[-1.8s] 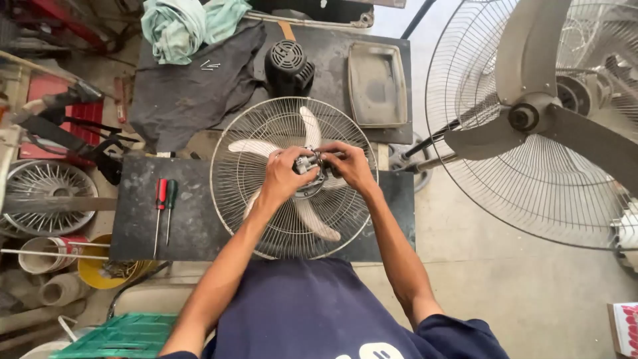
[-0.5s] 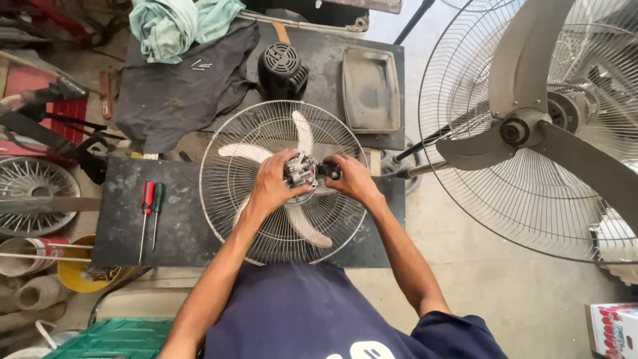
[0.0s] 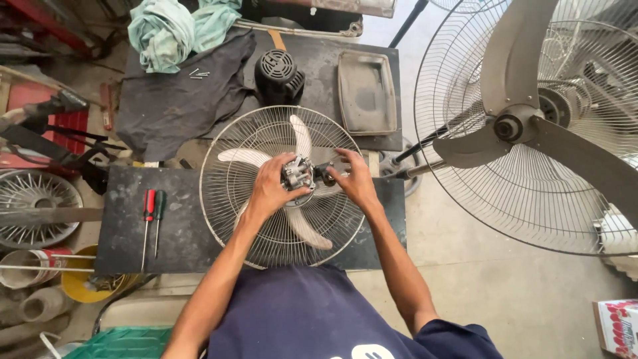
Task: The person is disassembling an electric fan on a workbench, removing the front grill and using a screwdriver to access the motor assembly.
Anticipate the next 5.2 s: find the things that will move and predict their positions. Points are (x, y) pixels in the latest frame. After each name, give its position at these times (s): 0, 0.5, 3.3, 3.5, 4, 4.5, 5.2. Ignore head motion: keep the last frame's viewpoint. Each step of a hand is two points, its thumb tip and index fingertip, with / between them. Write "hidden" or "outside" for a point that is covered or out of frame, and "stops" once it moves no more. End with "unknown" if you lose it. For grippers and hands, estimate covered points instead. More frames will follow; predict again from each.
green-handled screwdriver: (158, 220) (158, 220) (158, 220) (158, 220) (158, 220) (167, 220) (327, 197)
left hand: (311, 194)/(295, 157) (311, 195)/(294, 158) (0, 145)/(17, 102) (135, 208)/(137, 202) (170, 244)/(161, 232) (171, 227)/(164, 225) (306, 209)/(312, 196)
right hand: (327, 170)/(336, 149) (309, 165)/(311, 160) (613, 324)/(598, 223) (381, 171)/(374, 162) (323, 218)/(321, 209) (314, 211)/(310, 206) (317, 195)/(312, 190)

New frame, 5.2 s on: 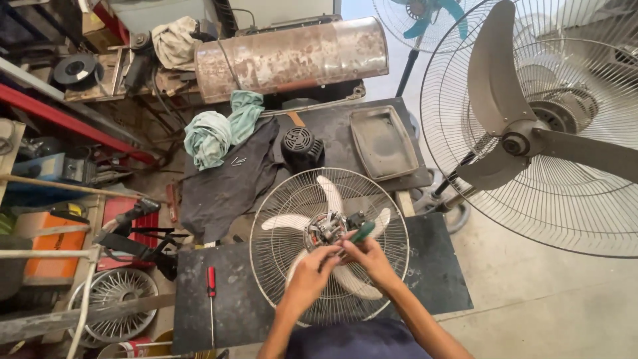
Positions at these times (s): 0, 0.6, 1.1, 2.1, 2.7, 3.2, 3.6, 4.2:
green-handled screwdriver: (349, 244) (366, 234) (352, 251) (201, 264) (204, 297) stops
red-handled screwdriver: (211, 302) (211, 302) (211, 302) (211, 302) (207, 302) (209, 300) (199, 292) (390, 225)
left hand: (337, 260)/(340, 247) (323, 255)/(324, 251) (310, 253)/(314, 248) (194, 283)/(194, 279) (201, 317)/(197, 311) (205, 317)/(204, 313) (198, 309)/(199, 303) (344, 251)/(344, 251)
right hand: (343, 245)/(339, 241) (370, 231)/(364, 224) (370, 240)/(370, 261) (366, 230)/(361, 226) (369, 232)/(364, 230) (366, 233)/(359, 232) (361, 236)/(354, 235) (390, 224)/(378, 228)

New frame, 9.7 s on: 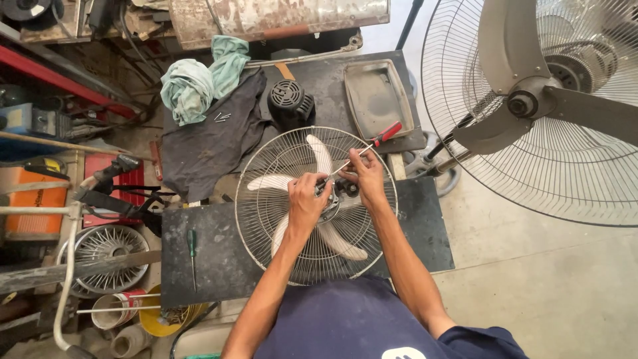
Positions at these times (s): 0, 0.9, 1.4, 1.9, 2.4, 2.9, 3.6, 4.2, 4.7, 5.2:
red-handled screwdriver: (365, 151) (363, 150) (366, 151) (367, 147) (380, 147) (401, 217) (452, 249) (457, 241) (452, 245) (439, 251)
metal motor end cover with gearbox: (322, 187) (322, 187) (322, 187) (322, 187) (318, 188) (320, 188) (326, 188) (329, 165) (324, 158) (316, 160)
left hand: (331, 184)/(328, 179) (331, 185)/(328, 180) (331, 185)/(328, 180) (331, 184)/(327, 180) (330, 195)/(314, 170) (329, 206)/(315, 174) (334, 203)/(321, 172) (344, 184)/(321, 165) (332, 167)/(315, 160) (323, 151)/(311, 159)
right hand: (352, 151)/(353, 153) (351, 153)/(351, 152) (352, 153)/(354, 154) (351, 151)/(353, 152) (367, 154)/(364, 147) (402, 218)/(398, 211) (454, 245)/(439, 243) (459, 235)/(444, 239) (455, 241)/(440, 244) (443, 247)/(428, 249)

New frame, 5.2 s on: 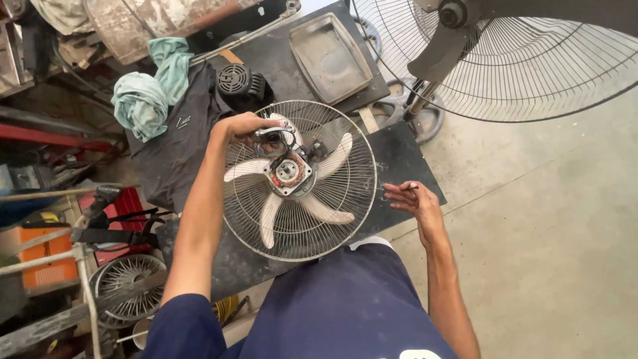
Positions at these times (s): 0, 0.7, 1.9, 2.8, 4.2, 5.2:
red-handled screwdriver: (412, 188) (395, 179) (390, 161) (390, 144) (386, 143) (382, 145)
metal motor end cover with gearbox: (275, 136) (278, 138) (279, 158) (286, 154) stops
left hand: (278, 124)/(271, 136) (295, 148)/(277, 140) (294, 170)/(271, 152) (301, 167)/(280, 147) (299, 166)/(277, 146) (295, 169)/(275, 142)
right hand: (414, 183)/(401, 189) (397, 174)/(387, 181) (393, 157)/(384, 165) (391, 138)/(384, 149) (388, 136)/(383, 147) (383, 138)/(378, 149)

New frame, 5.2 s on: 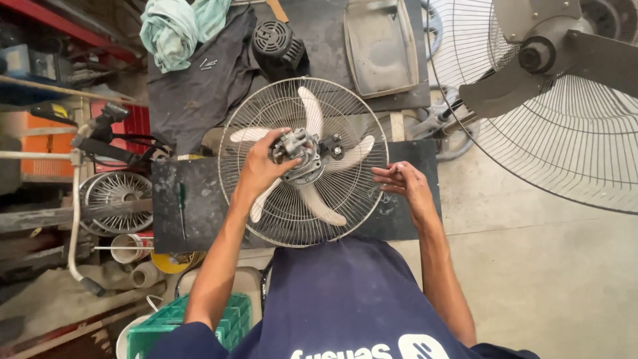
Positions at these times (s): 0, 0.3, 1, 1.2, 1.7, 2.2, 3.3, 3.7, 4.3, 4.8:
red-handled screwdriver: (397, 171) (401, 170) (396, 170) (398, 169) (398, 164) (391, 164) (378, 161) (355, 244) (338, 242) (294, 238)
fan head with wire grill and white blades: (303, 163) (303, 163) (303, 163) (303, 163) (303, 163) (298, 160) (286, 178) (268, 191) (263, 197) (263, 197)
metal motor end cover with gearbox: (292, 146) (291, 151) (292, 153) (295, 153) (297, 152) (291, 150) (281, 171) (261, 184) (255, 187) (255, 187)
left hand: (299, 165)/(288, 131) (296, 168)/(286, 136) (303, 178)/(281, 132) (275, 149)/(272, 143) (290, 147)/(281, 140) (300, 155)/(276, 133) (213, 198)/(212, 202) (195, 176)/(180, 173) (257, 212)/(271, 208) (275, 216)/(280, 209)
right hand: (400, 164)/(391, 173) (405, 164)/(395, 174) (402, 166)/(390, 172) (402, 167)/(391, 172) (399, 164)/(389, 166) (383, 164)/(379, 160) (375, 156)/(376, 164) (352, 232)/(349, 233) (331, 268)/(344, 253) (307, 265)/(311, 250)

